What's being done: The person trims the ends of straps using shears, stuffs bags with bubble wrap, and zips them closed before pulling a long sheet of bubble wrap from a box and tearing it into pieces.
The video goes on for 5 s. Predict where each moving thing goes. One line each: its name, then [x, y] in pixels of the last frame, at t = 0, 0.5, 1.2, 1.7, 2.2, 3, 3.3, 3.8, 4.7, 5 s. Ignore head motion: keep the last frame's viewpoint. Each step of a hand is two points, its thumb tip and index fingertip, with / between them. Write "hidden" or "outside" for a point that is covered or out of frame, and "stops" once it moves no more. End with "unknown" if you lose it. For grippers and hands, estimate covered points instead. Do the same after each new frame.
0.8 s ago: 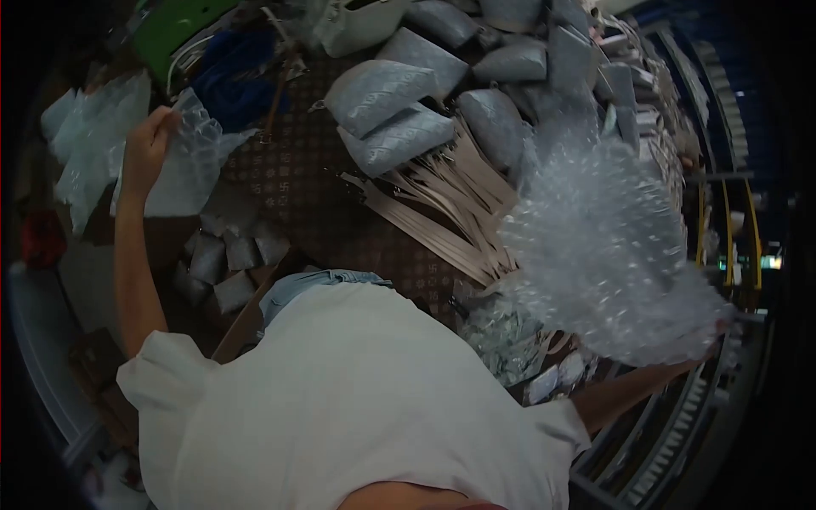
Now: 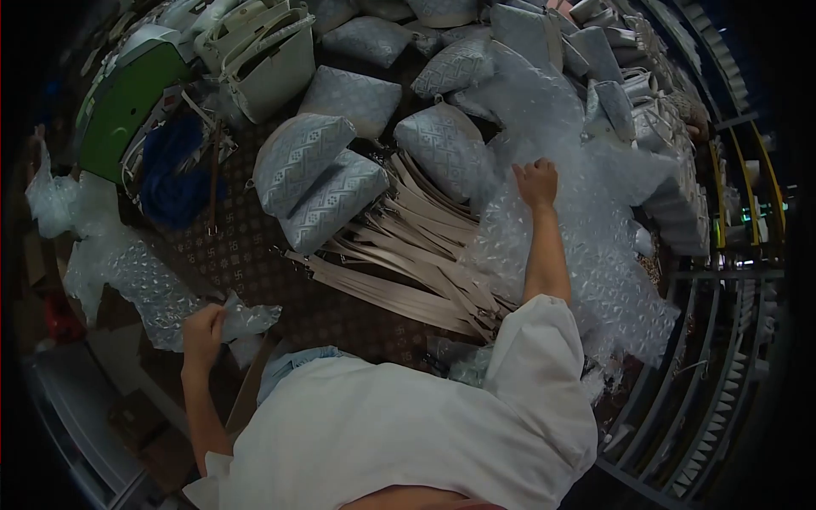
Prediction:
long bubble wrap sheet: [153, 291] [173, 279] [251, 263] [315, 257] [271, 343] [178, 337] [267, 332] [260, 311] [140, 343] [166, 284]
bubble wrap piece: [580, 249] [534, 245] hidden hidden hidden hidden hidden hidden hidden hidden
bubble wrap piece: hidden hidden hidden hidden hidden [440, 388] [492, 322] hidden hidden hidden
left hand: [220, 313]/[219, 315] [263, 288]/[257, 286] [176, 260]/[132, 212] [226, 239]/[229, 235] [208, 303]/[209, 300] [237, 320]/[226, 313] [257, 336]/[238, 311] [187, 281]/[186, 287] [223, 321]/[212, 316] [215, 323]/[169, 292]
right hand: [516, 162]/[531, 167] [534, 152]/[553, 144] [571, 312]/[571, 285] [590, 358]/[601, 347] [344, 325]/[342, 292] [452, 365]/[455, 358] [418, 349]/[439, 360] [563, 280]/[578, 278] [301, 347]/[307, 334] [560, 294]/[557, 286]

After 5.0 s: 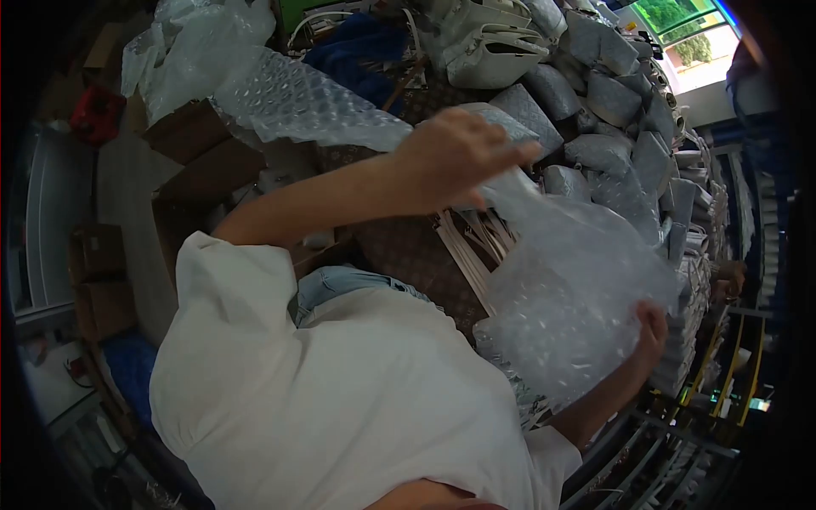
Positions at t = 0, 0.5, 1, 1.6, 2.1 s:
long bubble wrap sheet: [383, 134] [496, 188] [428, 204] [444, 124] [491, 142]
left hand: [495, 200]/[532, 153] [447, 138]/[439, 138] [432, 153]/[433, 148] [553, 219]/[543, 199] [402, 91]/[400, 91]
right hand: [644, 312]/[642, 308] [661, 294]/[678, 271] [545, 225]/[551, 233] [559, 225]/[564, 230] [650, 241]/[650, 248]

